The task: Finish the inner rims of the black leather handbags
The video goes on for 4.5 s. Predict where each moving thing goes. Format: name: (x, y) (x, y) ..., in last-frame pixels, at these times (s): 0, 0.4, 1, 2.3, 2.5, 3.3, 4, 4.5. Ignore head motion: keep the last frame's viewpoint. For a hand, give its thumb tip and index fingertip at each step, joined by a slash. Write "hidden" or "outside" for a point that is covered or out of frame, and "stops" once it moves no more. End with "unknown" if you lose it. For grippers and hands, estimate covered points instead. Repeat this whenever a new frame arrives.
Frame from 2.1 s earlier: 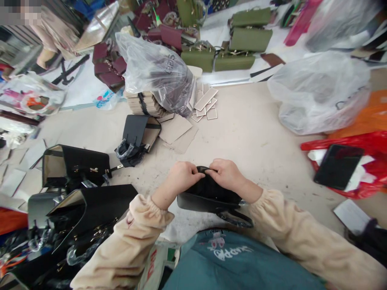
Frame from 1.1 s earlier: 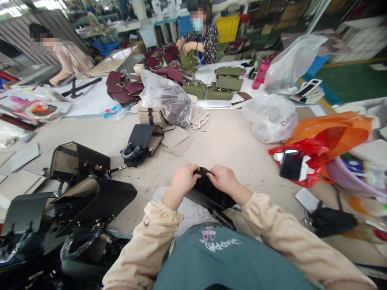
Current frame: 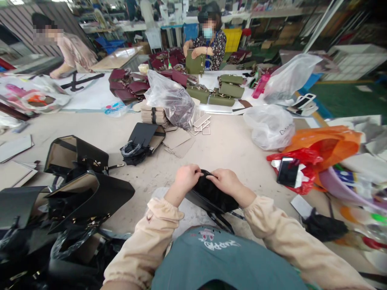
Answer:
left hand: (201, 173)/(200, 174) (203, 173)/(201, 174) (200, 176)/(201, 166) (200, 171)/(197, 173) (200, 171)/(197, 173) (199, 171)/(197, 173) (194, 177)/(190, 169) (198, 167)/(200, 161)
right hand: (208, 176)/(211, 178) (209, 174)/(212, 178) (208, 172)/(211, 175) (205, 172)/(207, 174) (205, 171)/(208, 175) (204, 172)/(206, 174) (205, 170)/(207, 173) (212, 166)/(213, 170)

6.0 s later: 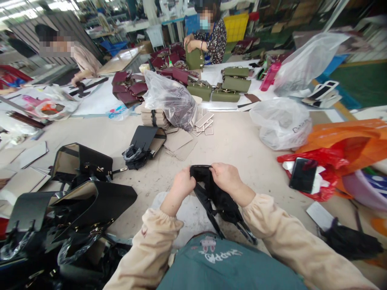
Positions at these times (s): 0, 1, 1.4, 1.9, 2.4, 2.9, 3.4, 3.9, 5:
left hand: (191, 177)/(193, 166) (195, 163)/(195, 163) (200, 162)/(199, 163) (201, 162)/(204, 157) (198, 141)/(202, 140) unknown
right hand: (212, 168)/(213, 170) (212, 164)/(213, 167) (215, 164)/(215, 165) (216, 164)/(217, 166) (231, 142)/(242, 151) unknown

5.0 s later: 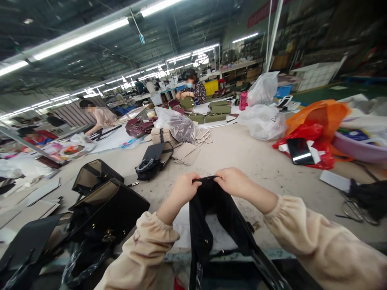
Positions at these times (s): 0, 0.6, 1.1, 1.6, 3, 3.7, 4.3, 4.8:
left hand: (199, 183)/(201, 182) (195, 193)/(189, 197) (196, 201)/(190, 215) (198, 201)/(197, 191) (206, 196)/(206, 199) (205, 195)/(208, 194) (208, 194)/(208, 195) (210, 191)/(209, 194)
right hand: (216, 177)/(218, 182) (212, 189)/(219, 185) (214, 200)/(225, 197) (217, 200)/(225, 199) (219, 197)/(217, 198) (215, 196)/(216, 201) (215, 196)/(216, 201) (216, 200)/(216, 203)

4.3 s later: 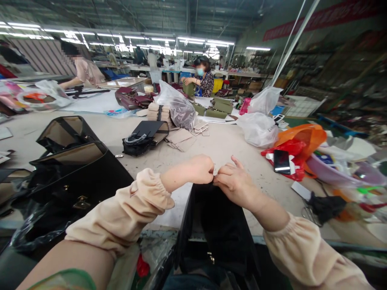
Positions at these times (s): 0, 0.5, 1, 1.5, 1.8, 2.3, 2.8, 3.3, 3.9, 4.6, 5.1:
left hand: (211, 177)/(209, 179) (213, 175)/(210, 178) (211, 176)/(215, 174) (211, 180)/(211, 182) (211, 179)/(208, 182) (215, 182)/(217, 179) (216, 180)/(218, 182) (216, 178)/(213, 181) stops
right hand: (218, 180)/(217, 185) (217, 184)/(217, 187) (219, 182)/(219, 184) (221, 185)/(220, 170) (222, 182)/(219, 179) (224, 181)/(220, 180) (225, 182)/(220, 181) (224, 181)/(220, 182) (226, 181)/(223, 183) (225, 179)/(226, 185) (229, 188)/(229, 188)

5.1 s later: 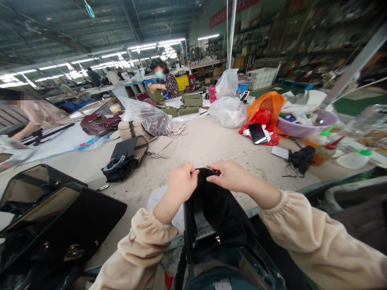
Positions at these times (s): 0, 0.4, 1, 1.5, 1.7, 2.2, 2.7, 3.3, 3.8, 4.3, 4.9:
left hand: (196, 171)/(194, 175) (196, 171)/(194, 175) (195, 171)/(196, 174) (193, 173)/(192, 173) (193, 173)/(191, 173) (193, 172)/(192, 173) (185, 179)/(184, 171) (188, 174)/(187, 173) (187, 175)/(186, 173) (187, 175)/(187, 175) (185, 172)/(187, 175)
right hand: (210, 178)/(211, 178) (203, 170)/(205, 174) (201, 171)/(200, 172) (201, 172)/(199, 173) (201, 172)/(198, 173) (199, 172)/(197, 174) (200, 169)/(203, 173) stops

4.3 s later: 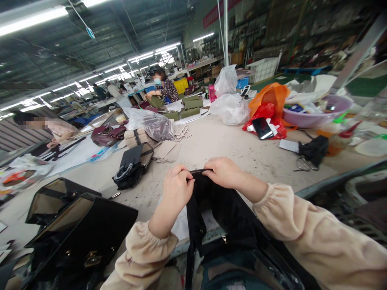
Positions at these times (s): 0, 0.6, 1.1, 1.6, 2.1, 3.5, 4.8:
left hand: (192, 178)/(192, 178) (189, 176)/(191, 178) (189, 174)/(190, 177) (189, 174)/(190, 177) (189, 174)/(190, 177) (190, 178)/(186, 170) (189, 173)/(186, 179)
right hand: (204, 172)/(208, 175) (203, 172)/(208, 175) (202, 172)/(208, 176) (202, 171)/(208, 175) (198, 174)/(204, 174) (197, 172)/(202, 173) (193, 174)/(197, 171)

